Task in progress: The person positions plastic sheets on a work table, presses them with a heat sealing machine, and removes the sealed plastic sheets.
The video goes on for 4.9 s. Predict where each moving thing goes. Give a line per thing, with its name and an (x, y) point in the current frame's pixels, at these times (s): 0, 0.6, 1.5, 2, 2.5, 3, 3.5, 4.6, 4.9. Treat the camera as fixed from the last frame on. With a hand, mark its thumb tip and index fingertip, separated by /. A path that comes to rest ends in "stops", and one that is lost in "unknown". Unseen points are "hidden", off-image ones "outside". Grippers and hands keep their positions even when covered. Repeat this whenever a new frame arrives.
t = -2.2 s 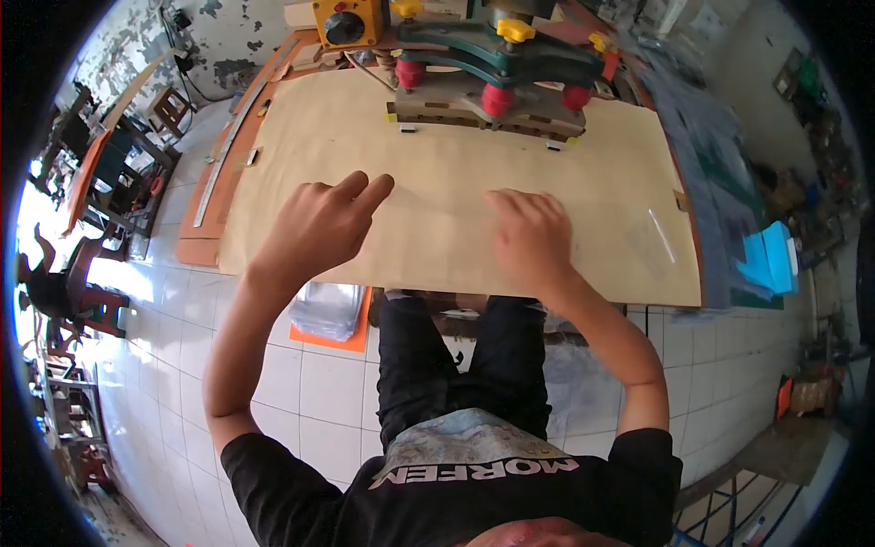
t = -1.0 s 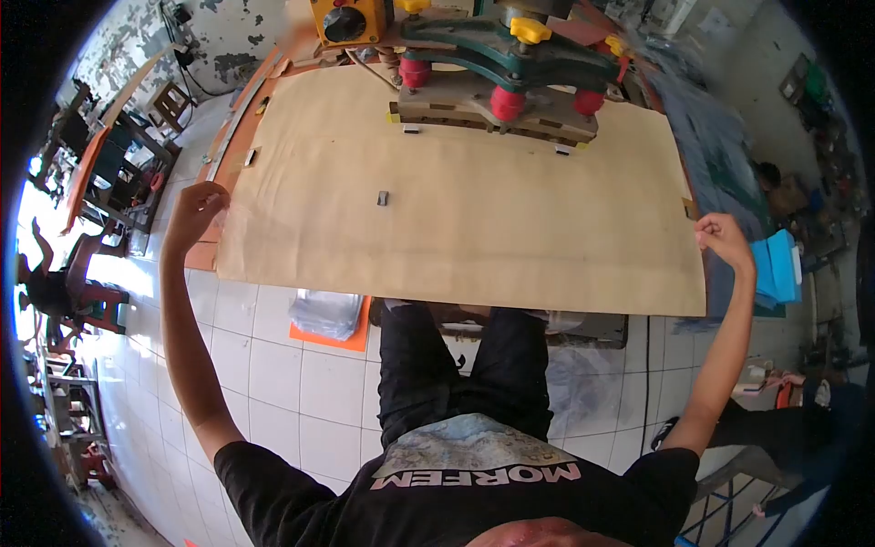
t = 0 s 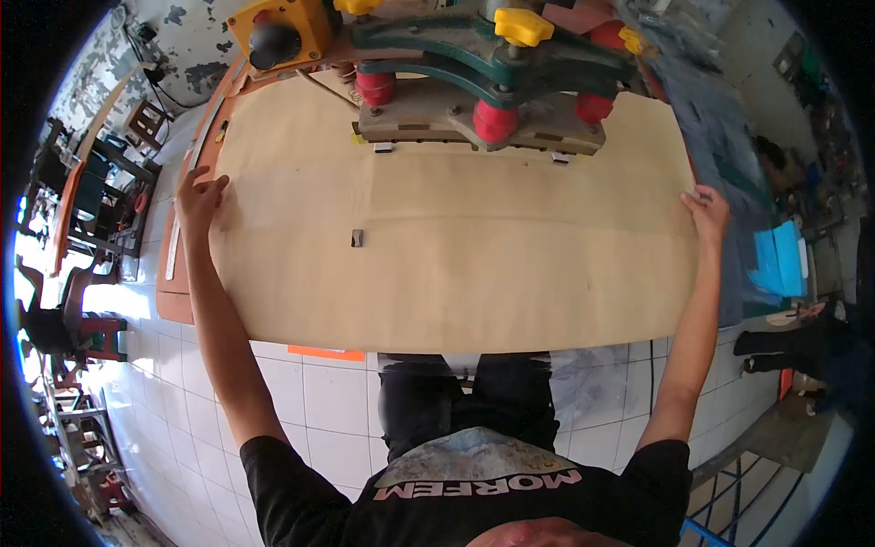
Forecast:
long clear plastic strip: (458, 189) (457, 189) (441, 195) (435, 194) (427, 189) (425, 186) (427, 186) (462, 189) (463, 187)
left hand: (224, 178)/(208, 169) (212, 183)/(202, 171) (216, 180)/(208, 168) (288, 184)/(289, 182) (357, 209)/(372, 177) (351, 208)/(367, 179) (351, 208)/(366, 183) (354, 204)/(371, 179) (356, 205)/(373, 180)
right hand: (685, 195)/(697, 187) (695, 205)/(701, 194) (703, 199)/(707, 191) (729, 191)/(730, 181) (438, 274)/(422, 218) unknown

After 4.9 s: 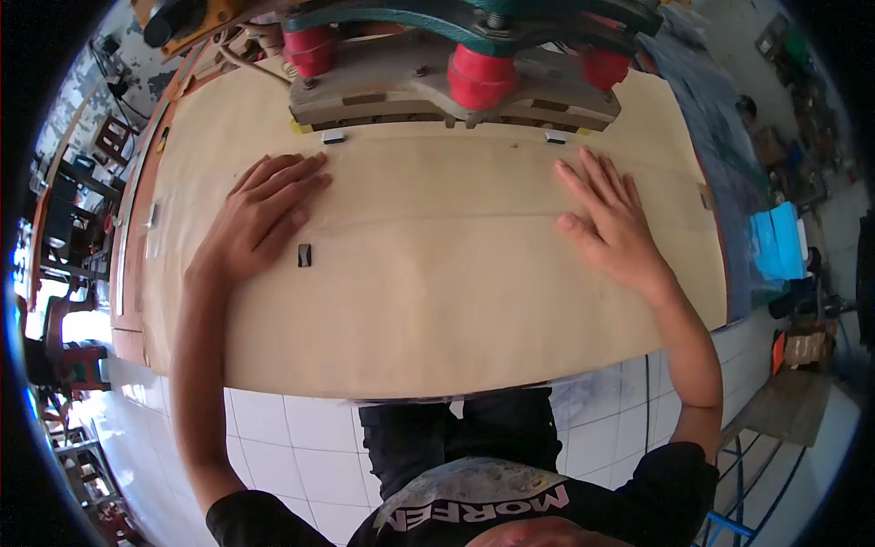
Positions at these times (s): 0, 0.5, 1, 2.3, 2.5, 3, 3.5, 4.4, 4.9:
wide clear plastic sheet: hidden hidden hidden hidden hidden (739, 253) (732, 264) (703, 275) (619, 354)
left hand: (300, 212)/(320, 178) (303, 214)/(318, 175) (295, 213)/(315, 177) (292, 219)/(312, 185) (294, 215)/(316, 183) (297, 219)/(315, 183) (298, 221)/(315, 183) (300, 218)/(315, 184) (365, 357)/(365, 299)
right hand: (563, 220)/(565, 167) (560, 221)/(564, 167) (556, 216)/(559, 162) (566, 224)/(573, 175) (621, 225)/(615, 179) (752, 251)/(753, 243) (760, 264)/(760, 256) (814, 238)/(814, 233) (681, 396)/(683, 386)

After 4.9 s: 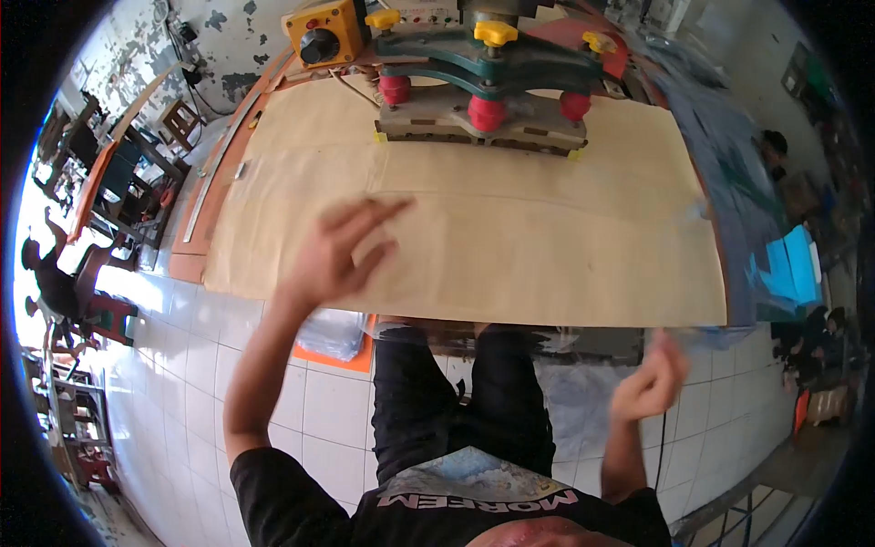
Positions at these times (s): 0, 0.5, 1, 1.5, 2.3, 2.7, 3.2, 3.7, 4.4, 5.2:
wide clear plastic sheet: (595, 308) (495, 366) (485, 354) (476, 332) (464, 261) (464, 258) stops
left hand: (394, 242)/(402, 208) (427, 351)/(441, 315) (388, 316)/(405, 286) (377, 300)/(387, 262) (374, 166)/(379, 161) (381, 167)/(382, 163) (377, 164)/(380, 154) (378, 161)/(382, 155) (368, 159)/(378, 156) (376, 160)/(381, 154)
right hand: (657, 354)/(656, 342) (539, 417)/(590, 387) (615, 327)/(628, 314) (605, 305)/(614, 292) (569, 198)/(567, 194) (567, 185)/(566, 183) stops

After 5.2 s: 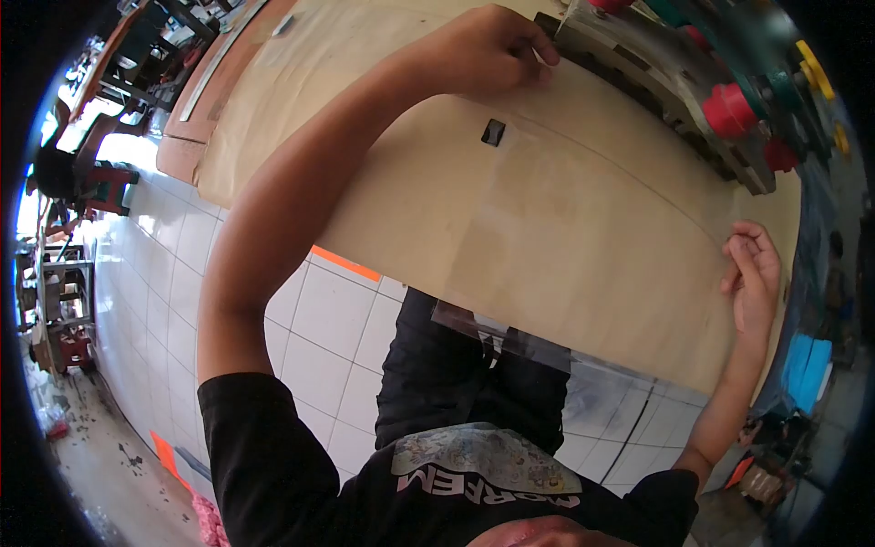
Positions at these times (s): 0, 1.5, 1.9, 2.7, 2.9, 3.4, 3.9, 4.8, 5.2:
left hand: (537, 70)/(541, 64) (529, 73)/(536, 65) (535, 73)/(536, 60) (545, 82)/(552, 81) stops
right hand: (737, 237)/(734, 225) (727, 229)/(732, 227) (725, 228)/(726, 226) (725, 229)/(723, 227) (726, 230)/(723, 230) (727, 232)/(726, 218) (726, 229)/(725, 210) (726, 230)/(726, 209) unknown

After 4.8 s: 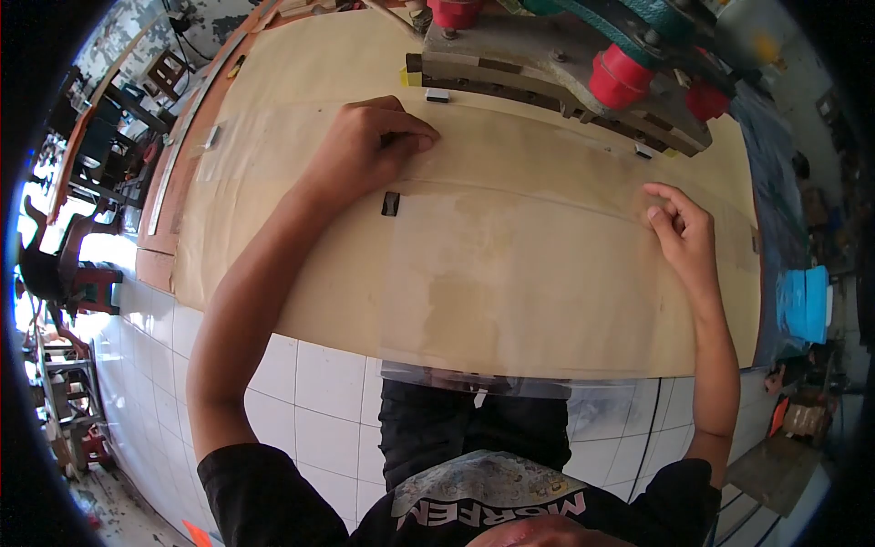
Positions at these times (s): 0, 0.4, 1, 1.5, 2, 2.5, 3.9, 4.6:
left hand: (420, 143)/(430, 133) (418, 141)/(430, 134) (418, 141)/(430, 134) (418, 139)/(431, 132) (415, 141)/(430, 134) (388, 167)/(415, 144) (236, 227)/(243, 211) (236, 228)/(243, 213)

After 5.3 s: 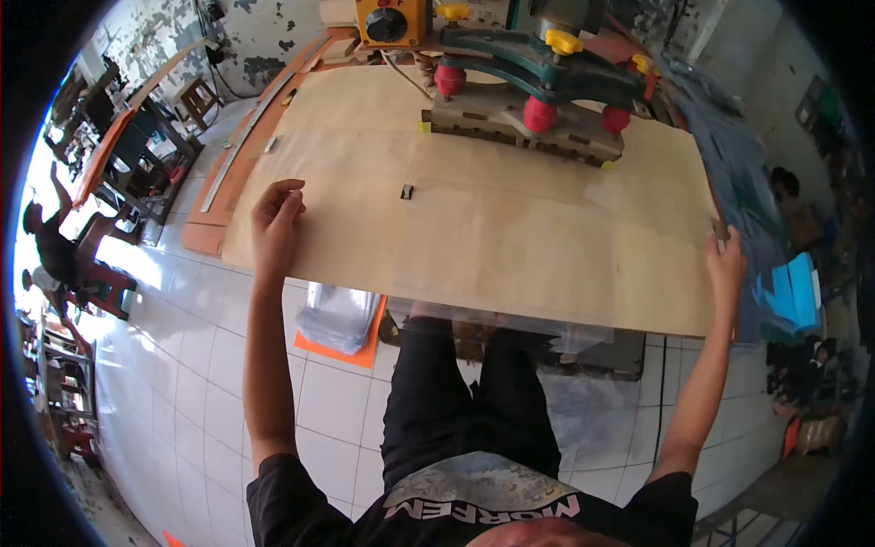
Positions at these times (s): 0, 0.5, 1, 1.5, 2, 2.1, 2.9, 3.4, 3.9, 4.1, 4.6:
long clear plastic strip: (511, 168) (510, 163) (499, 164) (509, 168) (509, 167) (509, 176) (599, 209) (636, 193) (527, 185) (507, 176) (527, 174)
wide clear plastic sheet: (506, 243) (506, 243) (506, 243) (506, 243) (500, 249) (499, 260) (593, 278) (626, 271) (519, 267) (507, 264) (524, 256)
left hand: (298, 192)/(303, 186) (298, 192)/(305, 188) (299, 193)/(307, 191) (301, 193)/(308, 190) (304, 192)/(310, 190) (304, 194)/(309, 192) (489, 158)/(495, 115) (488, 135)/(475, 149) (323, 130)/(314, 158) (313, 130)/(300, 157) (352, 114)/(341, 135)
right hand: (713, 229)/(725, 223) (699, 219)/(706, 216) (786, 342)/(787, 321) (639, 183)/(646, 156) (617, 213)/(626, 191) (619, 223)/(628, 207) (763, 267)/(765, 270) (788, 249)/(777, 247) (726, 209)/(717, 215) (712, 207)/(702, 212) (701, 215)/(710, 198)

